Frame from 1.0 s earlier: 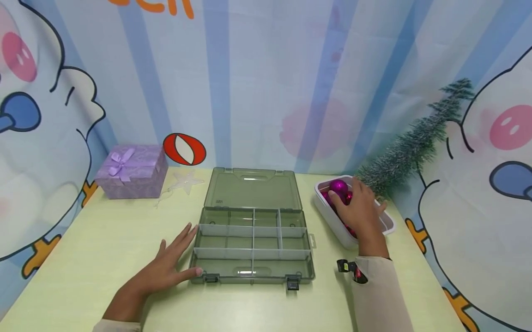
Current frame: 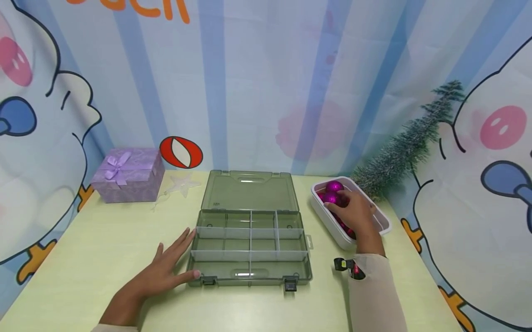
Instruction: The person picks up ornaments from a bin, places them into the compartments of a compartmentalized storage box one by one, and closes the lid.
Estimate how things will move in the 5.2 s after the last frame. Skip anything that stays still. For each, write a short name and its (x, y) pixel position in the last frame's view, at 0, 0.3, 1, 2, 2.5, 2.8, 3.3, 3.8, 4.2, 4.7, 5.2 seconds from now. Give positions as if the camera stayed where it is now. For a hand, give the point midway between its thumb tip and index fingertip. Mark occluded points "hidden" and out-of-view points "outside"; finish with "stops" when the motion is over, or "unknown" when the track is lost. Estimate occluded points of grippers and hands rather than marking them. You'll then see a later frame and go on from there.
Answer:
matte magenta ball ornament: (330, 199) (331, 199) (334, 191) (310, 188) (285, 192) (277, 192) (252, 196) (226, 203) (218, 209) (216, 215) (214, 219)
right hand: (326, 194) (327, 194) (331, 185) (305, 184) (283, 189) (274, 188) (251, 192) (227, 199) (221, 205) (218, 210) (216, 214)

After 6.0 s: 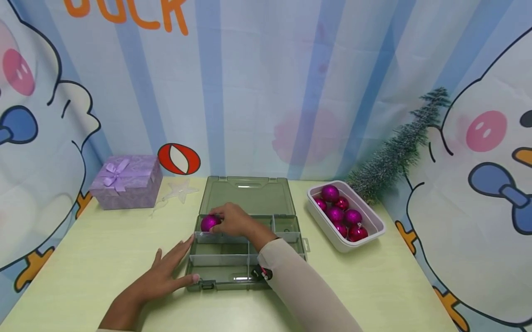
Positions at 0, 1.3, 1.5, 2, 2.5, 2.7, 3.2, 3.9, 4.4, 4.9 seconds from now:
right hand: (213, 219) (216, 217) (219, 214) (243, 200) (273, 195) (289, 190) (309, 183) (324, 185) (323, 190) (324, 190)

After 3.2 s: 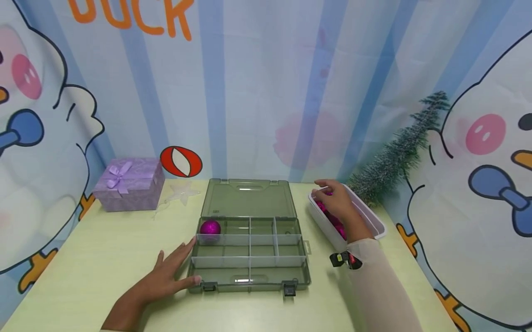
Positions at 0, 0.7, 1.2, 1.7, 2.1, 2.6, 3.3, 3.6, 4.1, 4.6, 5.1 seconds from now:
matte magenta ball ornament: (331, 195) (331, 195) (330, 196) (331, 196) (335, 193) (336, 185) (313, 181) (301, 184) (283, 189) (256, 199) (241, 210)
right hand: (310, 185) (325, 187) (324, 192) (325, 193) (329, 189) (333, 180) (314, 177) (301, 178) (280, 185) (256, 195) (243, 205)

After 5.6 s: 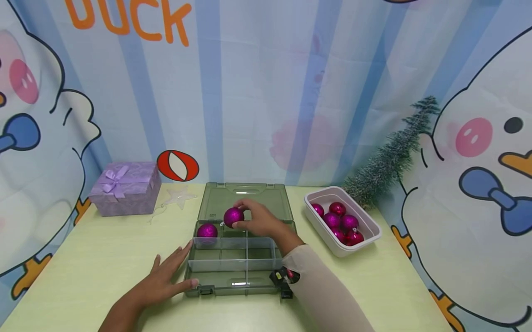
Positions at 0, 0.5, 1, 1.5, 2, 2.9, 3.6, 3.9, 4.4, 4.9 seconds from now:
matte magenta ball ornament: (234, 218) (231, 223) (234, 227) (235, 231) stops
right hand: (235, 213) (233, 217) (235, 220) (237, 224) (236, 223) (240, 219) (266, 204) (283, 198) (307, 198) (321, 206)

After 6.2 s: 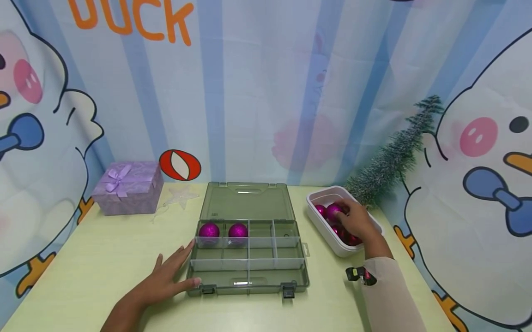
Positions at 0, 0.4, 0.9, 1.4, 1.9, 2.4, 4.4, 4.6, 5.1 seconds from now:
matte magenta ball ornament: (334, 213) (334, 203) (327, 199) (315, 201) (293, 208) (274, 215) (261, 232) stops
right hand: (329, 203) (330, 193) (321, 192) (310, 196) (292, 204) (274, 210) (264, 223) (264, 223) (277, 211)

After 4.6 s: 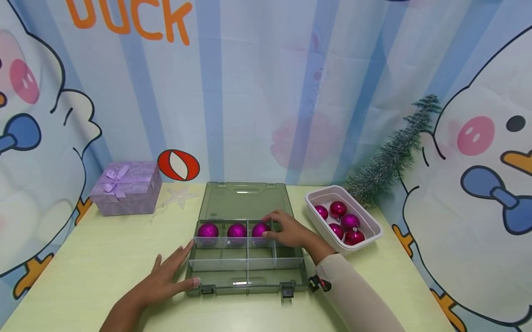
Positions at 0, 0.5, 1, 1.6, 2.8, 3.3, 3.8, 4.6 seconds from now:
matte magenta ball ornament: (350, 222) (350, 222) (350, 222) hidden (349, 218) (348, 218) (347, 216) (327, 199)
right hand: (263, 223) (276, 211) (300, 203) (325, 202) (334, 211) (333, 214) (336, 211) (323, 196)

